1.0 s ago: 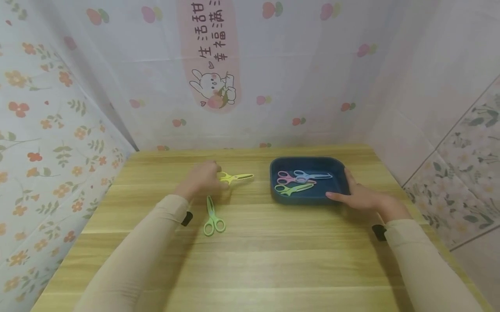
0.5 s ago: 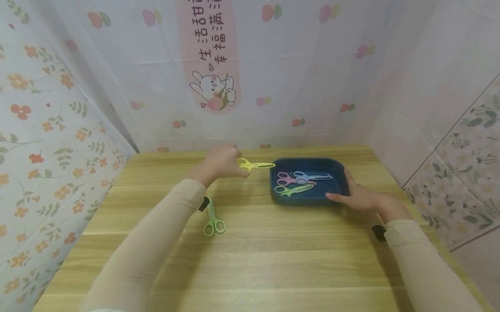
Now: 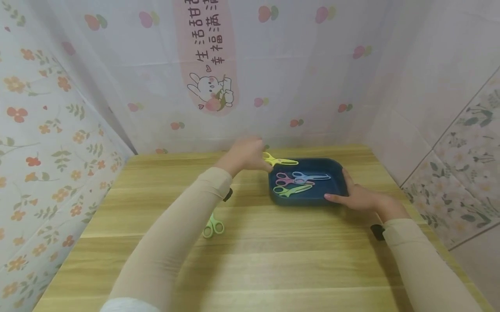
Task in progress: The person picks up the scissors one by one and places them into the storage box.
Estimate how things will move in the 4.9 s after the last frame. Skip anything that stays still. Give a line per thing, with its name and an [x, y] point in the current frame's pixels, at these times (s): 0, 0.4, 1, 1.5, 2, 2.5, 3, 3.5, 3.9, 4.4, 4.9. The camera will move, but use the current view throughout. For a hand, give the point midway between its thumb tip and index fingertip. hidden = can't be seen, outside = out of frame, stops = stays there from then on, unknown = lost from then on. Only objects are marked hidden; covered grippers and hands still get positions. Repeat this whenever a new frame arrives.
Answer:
yellow scissors: [277, 161] [291, 157] [306, 169] [313, 178] [313, 190] [314, 193] stops
left hand: [270, 164] [283, 159] [302, 170] [310, 180] [311, 188] [307, 192] [305, 192] [301, 186] [296, 180] [285, 166] [258, 162]

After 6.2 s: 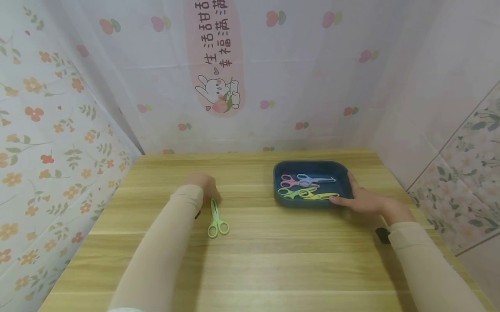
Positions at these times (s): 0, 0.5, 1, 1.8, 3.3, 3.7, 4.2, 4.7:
light green scissors: [216, 218] [216, 216] [215, 206] [215, 206] [235, 180] [274, 170] [304, 170] [322, 175]
left hand: [215, 202] [219, 199] [223, 189] [211, 217] [225, 188] [265, 177] [298, 174] [315, 178]

